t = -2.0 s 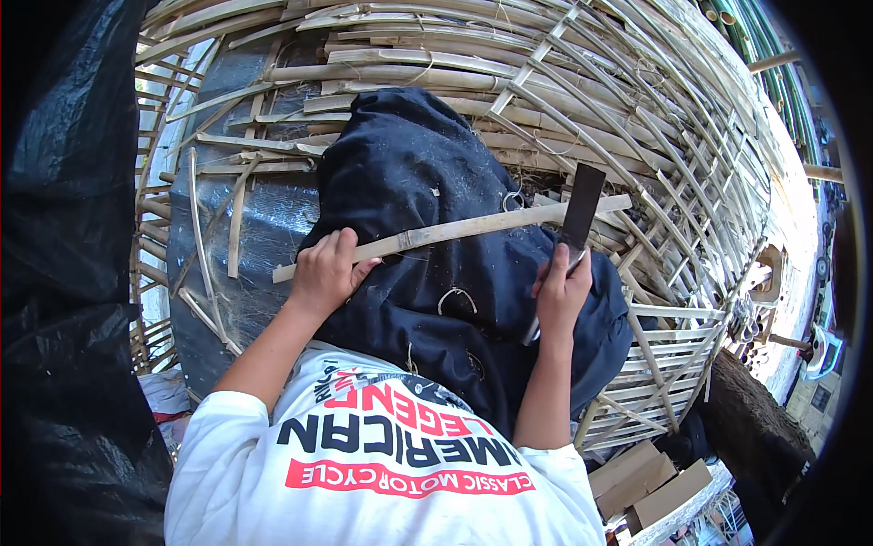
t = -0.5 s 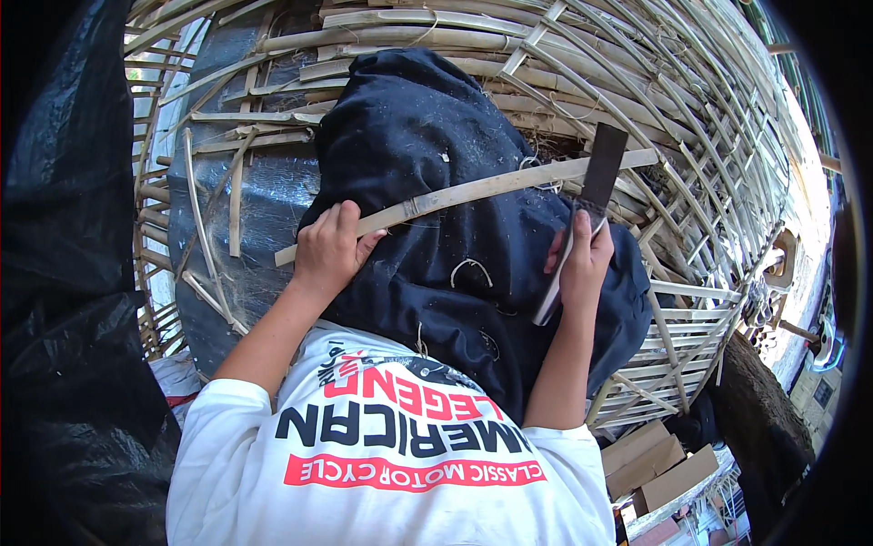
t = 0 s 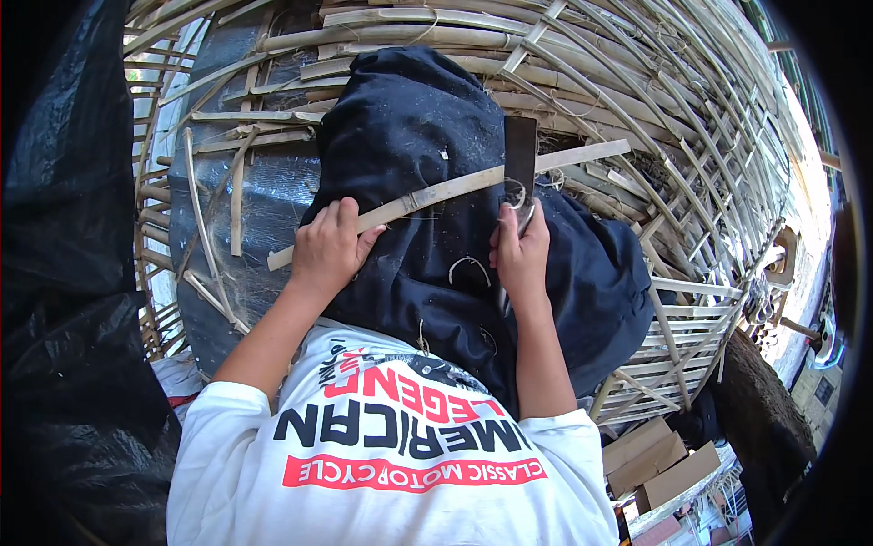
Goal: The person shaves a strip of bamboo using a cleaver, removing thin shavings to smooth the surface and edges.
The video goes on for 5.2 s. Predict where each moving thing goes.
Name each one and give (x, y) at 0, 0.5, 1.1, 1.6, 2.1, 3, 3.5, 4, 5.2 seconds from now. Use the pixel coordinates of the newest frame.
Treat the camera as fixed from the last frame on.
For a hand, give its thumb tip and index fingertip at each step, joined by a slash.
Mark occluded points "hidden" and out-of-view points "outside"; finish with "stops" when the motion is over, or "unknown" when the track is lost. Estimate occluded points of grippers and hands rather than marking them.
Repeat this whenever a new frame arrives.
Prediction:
dark-bladed cleaver with metal handle: (518, 194) (535, 185) (506, 196) (492, 204) (487, 199) (440, 225) (630, 193) (597, 211) (588, 190)
left hand: (384, 226)/(350, 216) (387, 226)/(352, 216) (385, 226)/(351, 216) (389, 223)/(354, 213) (387, 236)/(353, 214) (405, 260)/(353, 210) (384, 236)/(352, 214) (353, 241)/(325, 238) (361, 238)/(333, 239)
right hand: (504, 205)/(504, 214) (525, 201)/(520, 213) (501, 215)/(506, 219) (478, 222)/(491, 224) (477, 217)/(481, 227) (437, 245)/(458, 248) (625, 200)/(608, 212) (592, 217)/(581, 224) (576, 193)/(572, 205)

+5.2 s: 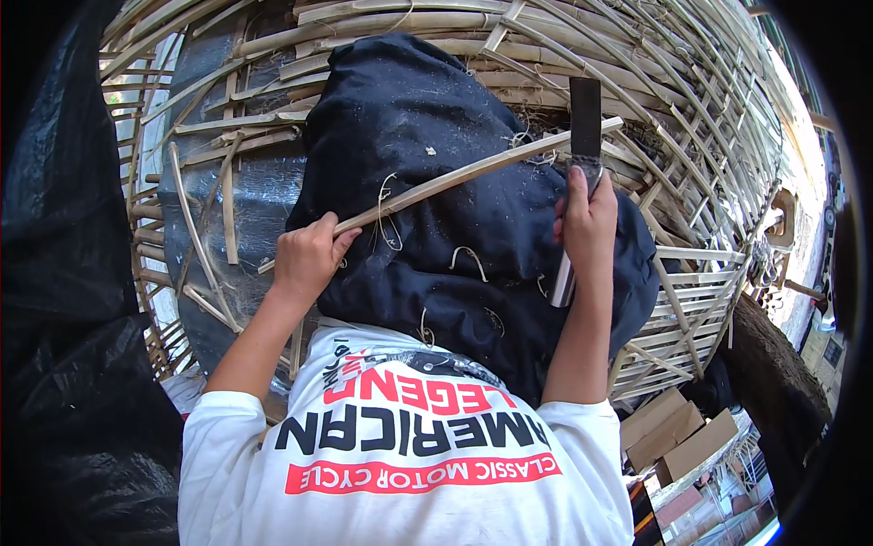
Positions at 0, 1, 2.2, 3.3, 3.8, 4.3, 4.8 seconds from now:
flat bamboo strip: (435, 186) (437, 179) (434, 177) (435, 170) (437, 164) (428, 160) (424, 164)
dark-bladed cleaver with metal handle: (585, 164) (583, 164) (502, 183) (422, 210) (426, 211) (417, 211) (396, 244)
right hand: (573, 167)/(570, 181) (567, 170)/(562, 183) (494, 202)/(500, 213) (427, 240)/(441, 239) (431, 236)/(435, 236) (425, 238)/(436, 235) (410, 254)/(424, 246)

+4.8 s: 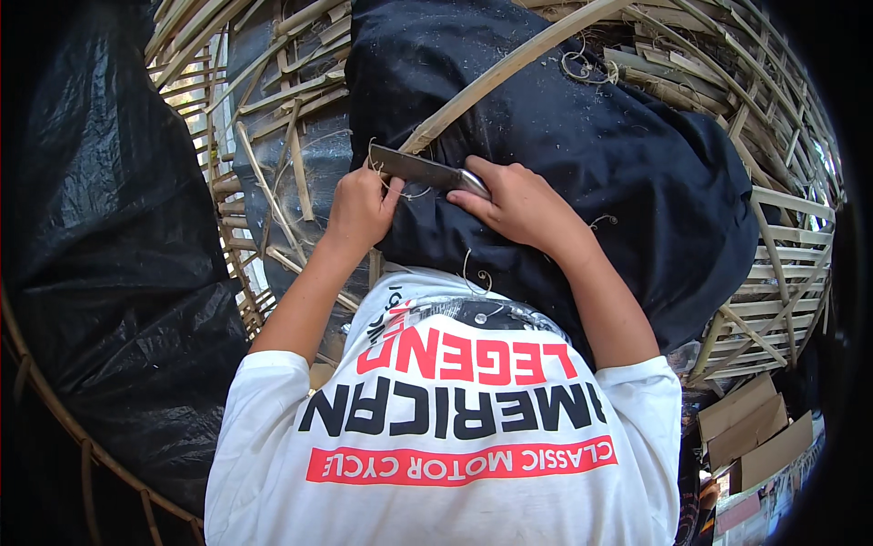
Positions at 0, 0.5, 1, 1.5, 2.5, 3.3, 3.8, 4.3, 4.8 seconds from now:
flat bamboo strip: (472, 94) (475, 97) (440, 62) hidden (449, 107) (511, 101) (508, 108) (513, 105) (512, 120)
dark-bladed cleaver with metal handle: (446, 177) (501, 117) (630, 133) (659, 188) (732, 203) (771, 156) (675, 84) (583, 108) (649, 111)
left hand: (401, 175)/(385, 167) (401, 174)/(383, 177) (355, 170)/(357, 180) (315, 36)/(409, 33) (383, 168)/(372, 134) (377, 172)/(357, 166) (385, 169)/(369, 169) (392, 173)/(371, 175) (391, 173)/(370, 178)
right hand: (461, 186)/(480, 179) (495, 143)/(507, 154) (599, 155)/(607, 154) (594, 220)/(628, 198) (676, 221)/(702, 191) (752, 152)/(749, 154) (659, 99)/(667, 108) (587, 123)/(606, 134) (633, 118)/(643, 130)

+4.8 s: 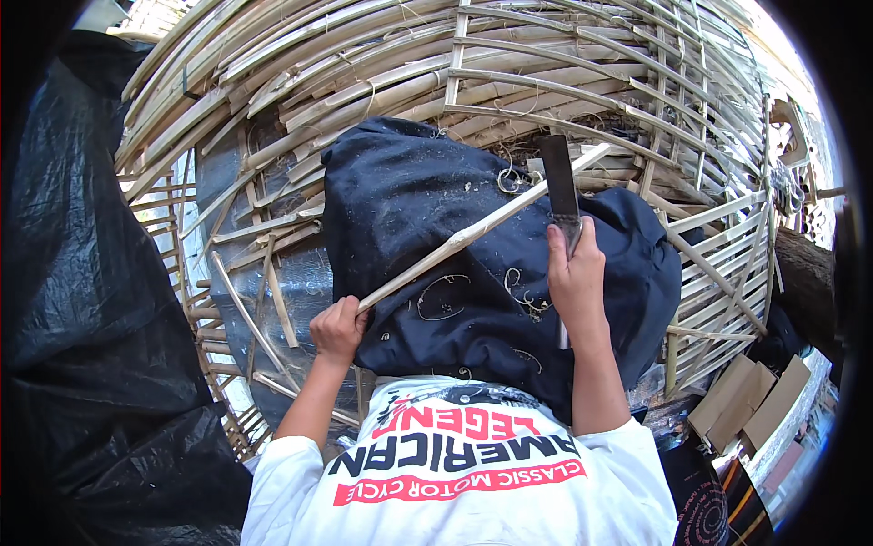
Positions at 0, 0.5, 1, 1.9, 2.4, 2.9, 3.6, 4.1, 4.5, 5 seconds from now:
flat bamboo strip: (460, 240) (464, 241) (464, 239) (474, 233) (474, 228) (478, 229) (471, 222) stops
dark-bladed cleaver with metal handle: (565, 214) (583, 207) (587, 202) (540, 225) (563, 207) (558, 210) (515, 240) (549, 218) (508, 243) (475, 274)
right hand: (553, 225)/(563, 230) (569, 219)/(576, 228) (574, 207)/(579, 218) (529, 231)/(537, 238) (540, 224)/(548, 227) (538, 233)/(547, 235) (516, 245)/(527, 244) (520, 242)/(529, 240) (505, 258)/(519, 259) (483, 279)/(496, 276)

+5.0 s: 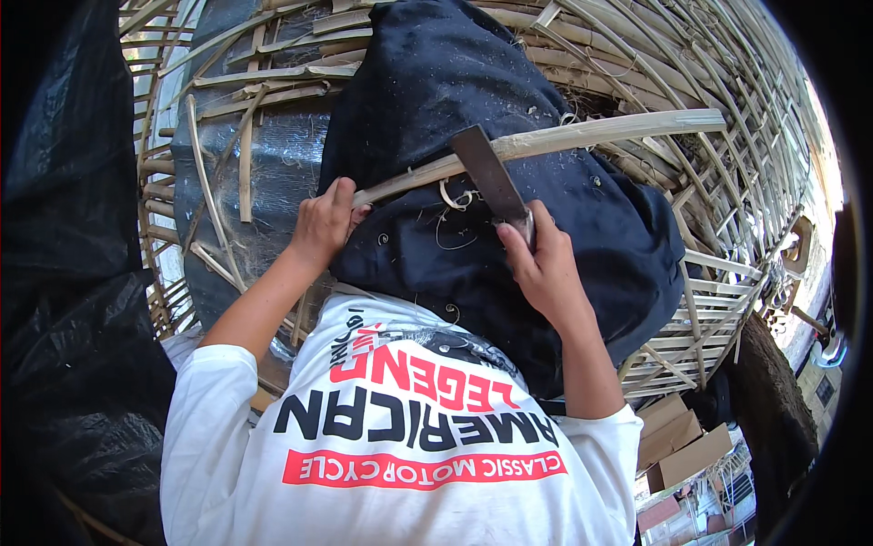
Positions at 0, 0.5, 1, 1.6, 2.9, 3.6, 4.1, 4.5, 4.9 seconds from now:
flat bamboo strip: (514, 146) (502, 149) (501, 141) (498, 137) (495, 128) (491, 129) (497, 152) (501, 163) (494, 150)
dark-bladed cleaver with metal handle: (507, 206) (634, 202) (661, 189) (576, 175) (666, 158) (656, 147) (677, 207) (664, 196) (651, 178)
left hand: (370, 204)/(349, 191) (367, 205)/(350, 192) (362, 199)/(349, 191) (360, 198)/(349, 191) (361, 181)/(340, 184) (359, 182)/(342, 180) (360, 196)/(344, 190) (353, 207)/(334, 197) (350, 209)/(336, 199)
right hand: (517, 215)/(528, 219) (619, 202)/(614, 210) (647, 185)/(641, 194) (574, 186)/(584, 194) (655, 154)/(649, 170) (619, 152)/(619, 164) (663, 204)/(657, 211) (655, 219)/(653, 208) (638, 190)/(639, 187)

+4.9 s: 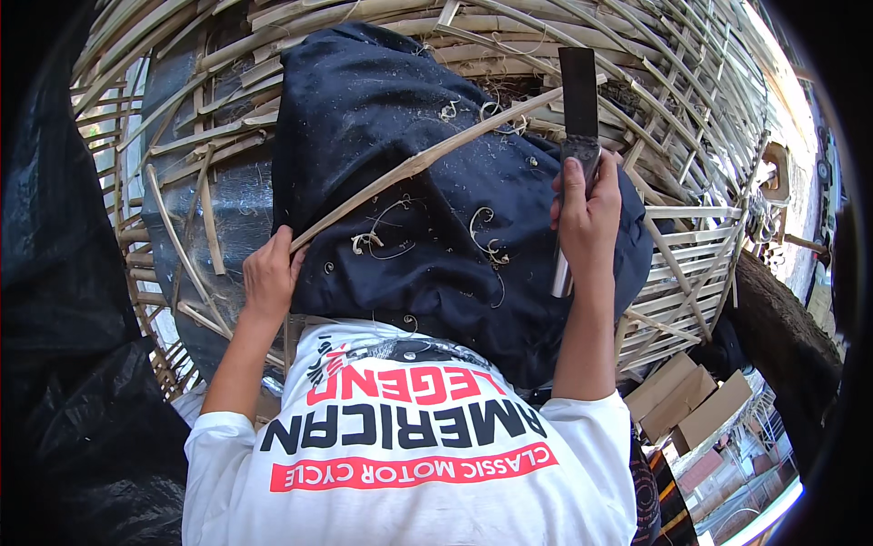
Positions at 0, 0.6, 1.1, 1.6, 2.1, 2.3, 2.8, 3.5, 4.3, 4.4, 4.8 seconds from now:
dark-bladed cleaver with metal handle: (581, 143) (584, 149) (592, 138) (517, 169) (475, 189) (517, 165) (587, 145) (466, 187) (528, 170) (533, 162) (552, 156)
left hand: (303, 245)/(289, 239) (308, 246)/(293, 235) (304, 246)/(288, 234) (308, 245)/(293, 232) (309, 244)/(292, 233) (310, 244)/(294, 233) (312, 233)/(292, 218) (313, 228)/(292, 224) (314, 228)/(293, 217) (312, 229)/(292, 218) (320, 227)/(298, 221)
right hand: (569, 160)/(573, 156) (577, 165)/(582, 171) (575, 159)/(579, 168) (515, 182)/(524, 184) (475, 205)/(486, 200) (493, 189)/(503, 191) (565, 159)/(569, 166) (467, 202)/(484, 201) (510, 184)/(518, 189) (518, 179)/(526, 187) (525, 177)/(533, 181)

